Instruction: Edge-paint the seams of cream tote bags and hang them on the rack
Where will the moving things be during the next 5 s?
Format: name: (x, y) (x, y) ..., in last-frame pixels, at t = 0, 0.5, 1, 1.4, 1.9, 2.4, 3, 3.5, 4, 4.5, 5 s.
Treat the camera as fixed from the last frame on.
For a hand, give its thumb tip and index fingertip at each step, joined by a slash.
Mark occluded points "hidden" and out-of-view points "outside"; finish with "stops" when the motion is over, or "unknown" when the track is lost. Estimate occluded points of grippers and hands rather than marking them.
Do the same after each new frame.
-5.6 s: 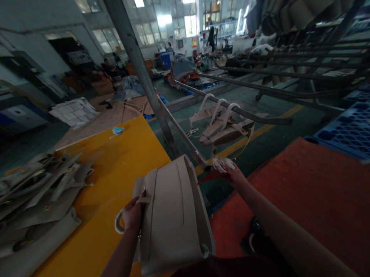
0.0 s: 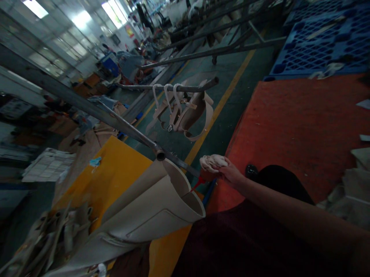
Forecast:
cream tote bag: hidden hidden hidden (141, 203) (146, 203) (148, 204) (148, 205) (145, 208) (142, 216) (149, 232) (157, 268)
red-nozzle squeeze bottle with rag: (209, 168) (211, 168) (208, 169) (208, 169) (214, 171) (212, 175) (213, 176) (217, 184) (218, 193) (218, 206) (201, 244)
right hand: (210, 168)/(215, 158) (211, 168)/(218, 158) (207, 169)/(213, 158) (207, 167)/(212, 161) (214, 170)/(219, 161) (212, 177)/(217, 163) (213, 179)/(218, 165) (217, 187)/(221, 171) unknown

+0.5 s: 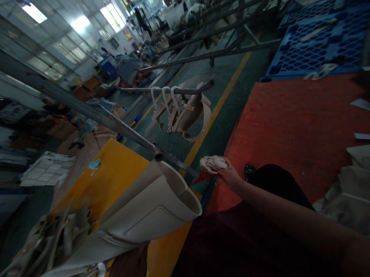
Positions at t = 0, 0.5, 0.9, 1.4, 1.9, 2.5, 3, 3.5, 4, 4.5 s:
cream tote bag: hidden hidden (140, 204) (145, 204) (147, 205) (147, 206) (144, 209) (141, 217) (149, 233) (156, 268)
red-nozzle squeeze bottle with rag: (209, 168) (206, 169) (206, 169) (212, 171) (209, 175) (211, 176) (215, 184) (215, 193) (216, 205) (199, 242)
right hand: (209, 168)/(216, 158) (205, 169)/(211, 158) (205, 168)/(210, 161) (212, 170)/(217, 161) (209, 177)/(214, 163) (211, 178)/(216, 165) (215, 187)/(219, 170) unknown

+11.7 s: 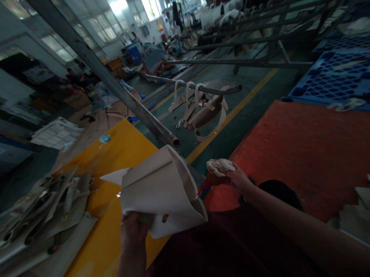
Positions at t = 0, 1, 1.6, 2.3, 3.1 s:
cream tote bag: (162, 192) (162, 193) (161, 192) (157, 191) (152, 184)
red-nozzle squeeze bottle with rag: (217, 172) (221, 176) (223, 178) (226, 180) (226, 178)
left hand: (141, 204)/(134, 201) (140, 204)/(134, 197) (141, 205)/(133, 199) (135, 202)/(126, 193) (121, 184)/(111, 176)

